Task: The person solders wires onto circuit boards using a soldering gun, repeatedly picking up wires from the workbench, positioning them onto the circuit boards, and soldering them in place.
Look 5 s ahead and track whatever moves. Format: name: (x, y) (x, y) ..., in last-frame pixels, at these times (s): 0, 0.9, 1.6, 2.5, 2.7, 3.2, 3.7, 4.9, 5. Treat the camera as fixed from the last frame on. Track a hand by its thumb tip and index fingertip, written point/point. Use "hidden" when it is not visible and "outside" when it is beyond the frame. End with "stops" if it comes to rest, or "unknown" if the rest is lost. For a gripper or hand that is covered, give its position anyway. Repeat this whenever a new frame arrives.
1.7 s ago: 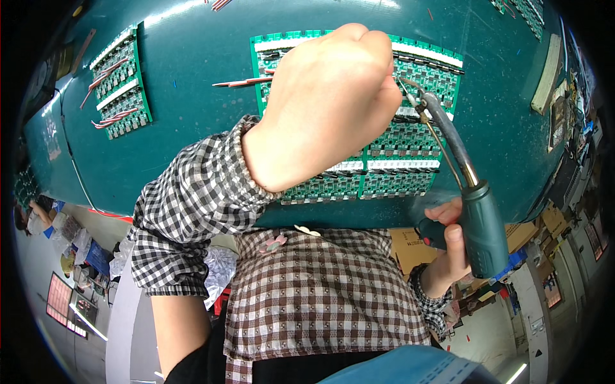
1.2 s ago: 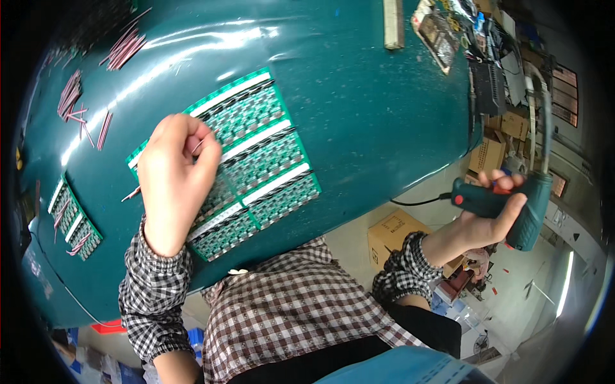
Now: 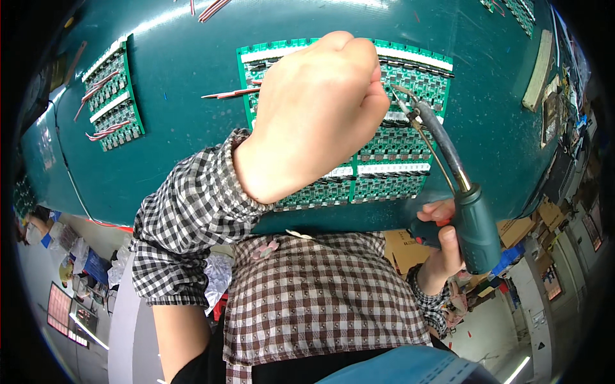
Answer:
green soldering gun: (470, 200) (462, 197) (468, 202) (468, 199) (467, 199) (465, 198) (469, 200) (506, 163) (506, 163)
right hand: (445, 230)/(446, 198) (434, 225)/(434, 204) (439, 231)/(439, 205) (441, 231)/(444, 203) (440, 229)/(443, 203) (438, 229)/(440, 206) (442, 230)/(443, 204) (501, 187)/(484, 163) (501, 187)/(484, 163)

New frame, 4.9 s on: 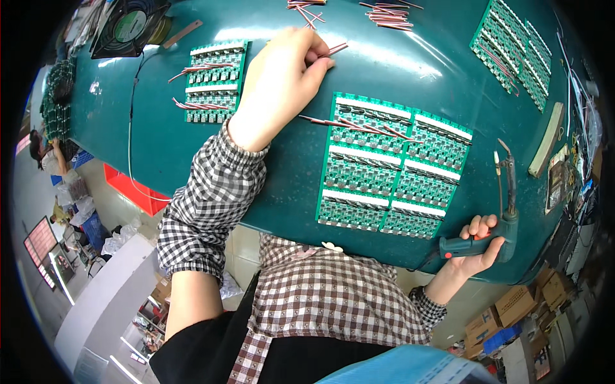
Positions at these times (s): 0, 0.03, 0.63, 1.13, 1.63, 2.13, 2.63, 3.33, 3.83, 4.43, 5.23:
green soldering gun: (508, 221) (508, 221) (507, 219) (506, 219) (508, 218) (510, 217) (486, 216) (505, 217) stops
left hand: (324, 60)/(320, 52) (324, 59)/(319, 51) (328, 63)/(324, 59) (329, 60)/(325, 53) (330, 58)/(326, 50) (335, 53)/(332, 47) (316, 62)/(312, 57) (331, 58)/(325, 50) (337, 57)/(327, 49) (345, 59)/(339, 51) (338, 62)/(334, 57)

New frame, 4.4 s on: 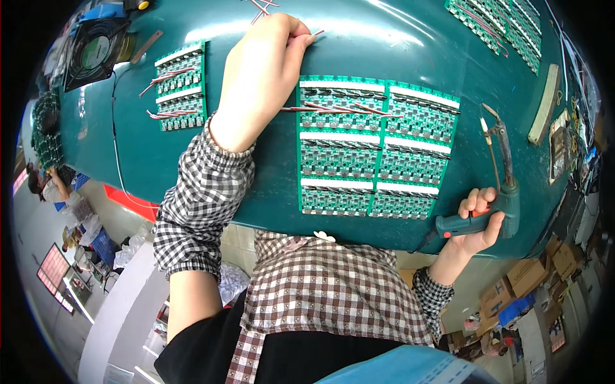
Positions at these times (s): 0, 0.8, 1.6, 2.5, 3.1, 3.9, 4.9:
green soldering gun: (508, 195) (511, 192) (511, 195) (510, 193) (510, 192) (509, 194) (516, 229)
short red, white and black wire: (315, 34) (310, 37) (309, 32) (309, 38) (300, 46) (289, 52) hidden
short red, white and black wire: hidden hidden hidden (309, 41) (312, 42) (309, 42) (292, 52)
left hand: (308, 38)/(301, 31) (299, 42)/(292, 37) (296, 36)/(286, 32) (301, 44)/(291, 39) (308, 51)/(299, 42) (301, 44)/(293, 40) (396, 110)/(398, 103)
right hand: (503, 218)/(487, 193) (505, 215)/(491, 192) (504, 218)/(490, 191) (504, 216)/(490, 191) (503, 216)/(490, 191) (502, 216)/(490, 190) (500, 258)/(501, 217)

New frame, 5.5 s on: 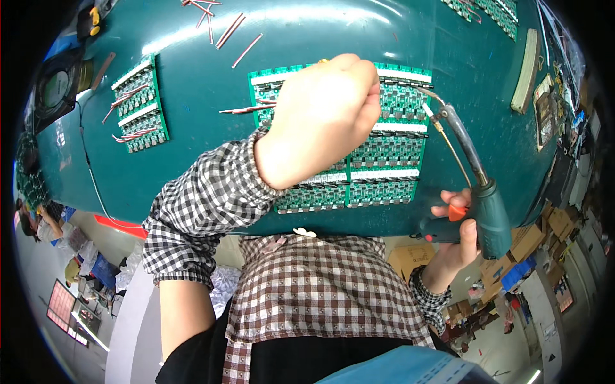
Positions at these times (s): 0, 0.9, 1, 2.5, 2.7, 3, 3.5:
green soldering gun: (485, 194) (473, 197) (470, 196) (460, 195) (461, 196) (465, 202) (465, 200)
right hand: (471, 223)/(468, 185) (450, 227)/(452, 195) (447, 227)/(449, 196) (427, 224)/(440, 201) (425, 224)/(443, 199) (429, 230)/(453, 200) (434, 229)/(454, 197)

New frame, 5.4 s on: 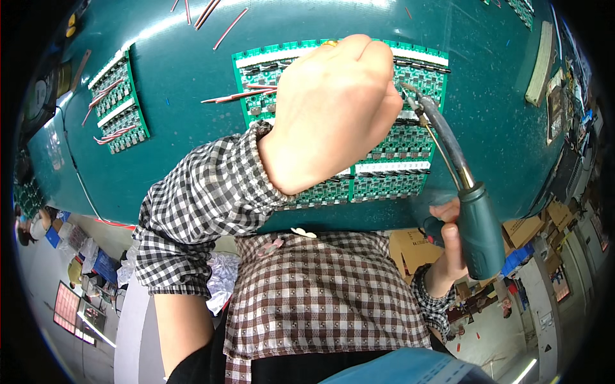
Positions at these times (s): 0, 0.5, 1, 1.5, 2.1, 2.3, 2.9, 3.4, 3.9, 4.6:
green soldering gun: (473, 198) (471, 199) (470, 198) (472, 198) (472, 197) (471, 197) (466, 198) (502, 185) (518, 132) (521, 160)
left hand: (378, 82)/(377, 79) (376, 82)/(375, 78) (377, 82)/(377, 78) (378, 84)/(377, 80) (377, 85)/(376, 82) (377, 85)/(377, 82) (377, 84)/(377, 83) (371, 76)/(367, 72) (388, 87)/(380, 82) (377, 85)/(366, 77)
right hand: (437, 228)/(456, 196) (441, 229)/(448, 200) (435, 228)/(446, 203) (439, 228)/(448, 204) (437, 228)/(448, 201) (435, 228)/(446, 201) (433, 227)/(444, 203) (484, 217)/(474, 186) (512, 167)/(500, 146) (517, 168)/(502, 147)

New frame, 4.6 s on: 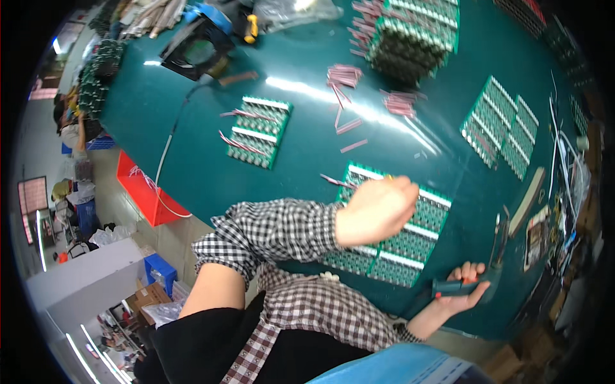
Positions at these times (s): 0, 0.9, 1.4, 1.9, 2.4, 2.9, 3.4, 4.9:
green soldering gun: (492, 276) (492, 272) (491, 275) (492, 275) (492, 274) (493, 274) (492, 273) (462, 292)
short red, white and black wire: (354, 146) (359, 140) (390, 171) (421, 204) (418, 204) (415, 204) (419, 208) hidden
left hand: (408, 208)/(404, 202) (354, 139)/(349, 132) (393, 168)/(399, 164) (413, 204)/(422, 199) (405, 203)/(407, 202) (410, 202)/(412, 201) (415, 206)/(415, 205) (414, 207)/(415, 207)
right hand: (488, 281)/(479, 267) (489, 287)/(479, 269) (489, 291)/(479, 271) (488, 293)/(479, 271) (488, 292)/(478, 271) (489, 291)/(479, 269) (490, 291)/(477, 270) (442, 308)/(450, 290)

